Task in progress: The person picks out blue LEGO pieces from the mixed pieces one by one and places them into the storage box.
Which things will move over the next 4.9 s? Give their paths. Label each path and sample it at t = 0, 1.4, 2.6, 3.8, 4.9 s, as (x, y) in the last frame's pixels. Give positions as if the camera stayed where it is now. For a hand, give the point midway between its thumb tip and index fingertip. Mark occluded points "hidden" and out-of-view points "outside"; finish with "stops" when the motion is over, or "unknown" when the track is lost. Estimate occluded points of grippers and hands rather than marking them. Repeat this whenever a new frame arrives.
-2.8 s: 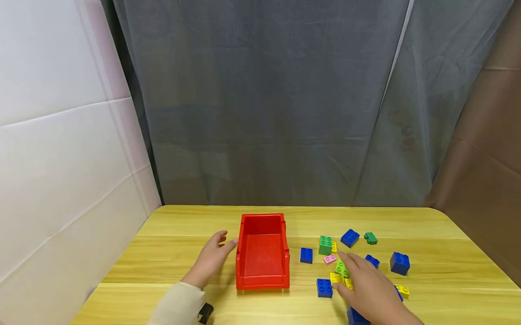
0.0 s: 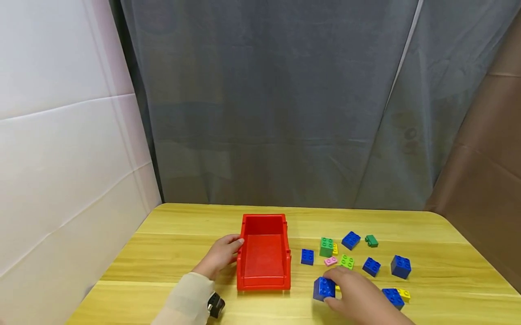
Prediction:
tall blue LEGO brick: (324, 289) (259, 263) (251, 265) stops
right hand: (309, 291) (247, 263) (237, 265) (236, 267) (252, 252)

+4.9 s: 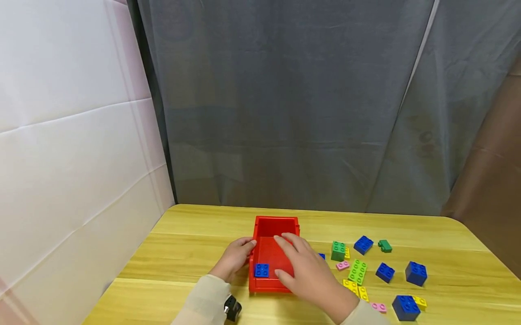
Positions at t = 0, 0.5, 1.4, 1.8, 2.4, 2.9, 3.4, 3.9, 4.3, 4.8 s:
short blue LEGO brick: (338, 291) (338, 291) (338, 291) (338, 291) (336, 292) (336, 293) (334, 293) (330, 288) (325, 274) (316, 266)
right hand: (263, 253) (288, 254) (313, 278) (318, 286) (320, 290) (320, 292) (319, 293) (313, 287) (307, 275) (299, 265)

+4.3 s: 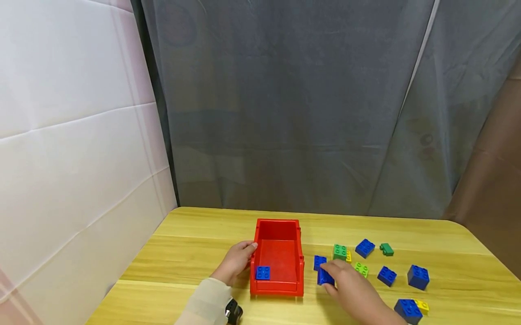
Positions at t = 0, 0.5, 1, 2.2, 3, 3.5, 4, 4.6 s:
short blue LEGO brick: (326, 276) (317, 267) (303, 265) (276, 267) (275, 269) (275, 267) (275, 269) (274, 272)
right hand: (308, 277) (300, 267) (286, 263) (261, 267) (259, 268) (260, 266) (260, 268) (259, 271)

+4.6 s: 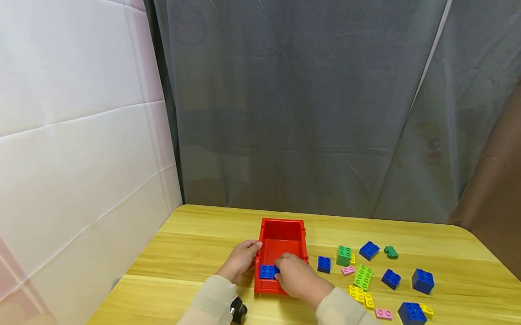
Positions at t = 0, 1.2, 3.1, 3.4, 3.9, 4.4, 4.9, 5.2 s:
right hand: (263, 270) (264, 272) (262, 270) (262, 266) (271, 256) (288, 252) (317, 255) (328, 256)

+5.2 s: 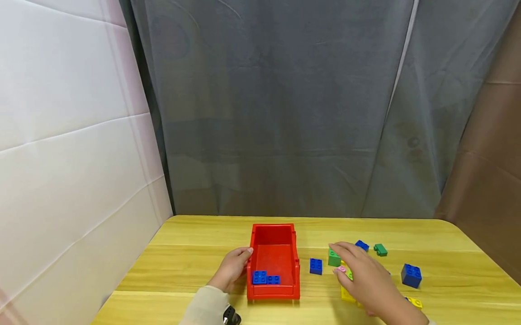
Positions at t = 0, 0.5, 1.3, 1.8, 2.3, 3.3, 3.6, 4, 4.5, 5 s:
tall blue LEGO brick: (400, 309) (400, 309) (400, 309) (400, 309) (400, 309) (400, 307) (399, 306) (395, 297) (378, 283) (356, 272)
right hand: (318, 257) (339, 264) (362, 280) (372, 295) (377, 300) (379, 307) (379, 306) (375, 298) (360, 285) (339, 274)

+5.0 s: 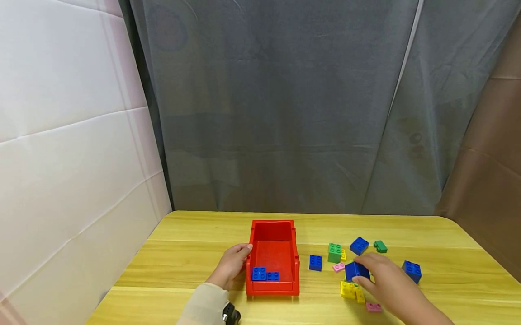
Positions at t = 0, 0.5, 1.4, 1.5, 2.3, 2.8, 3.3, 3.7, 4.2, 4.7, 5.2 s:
tall blue LEGO brick: (357, 272) (333, 267) (297, 261) (294, 261) (282, 263) (279, 263) hidden hidden hidden hidden hidden
right hand: (339, 271) (316, 266) (281, 260) (278, 261) (267, 263) (265, 265) (266, 269) (267, 272) (267, 274) stops

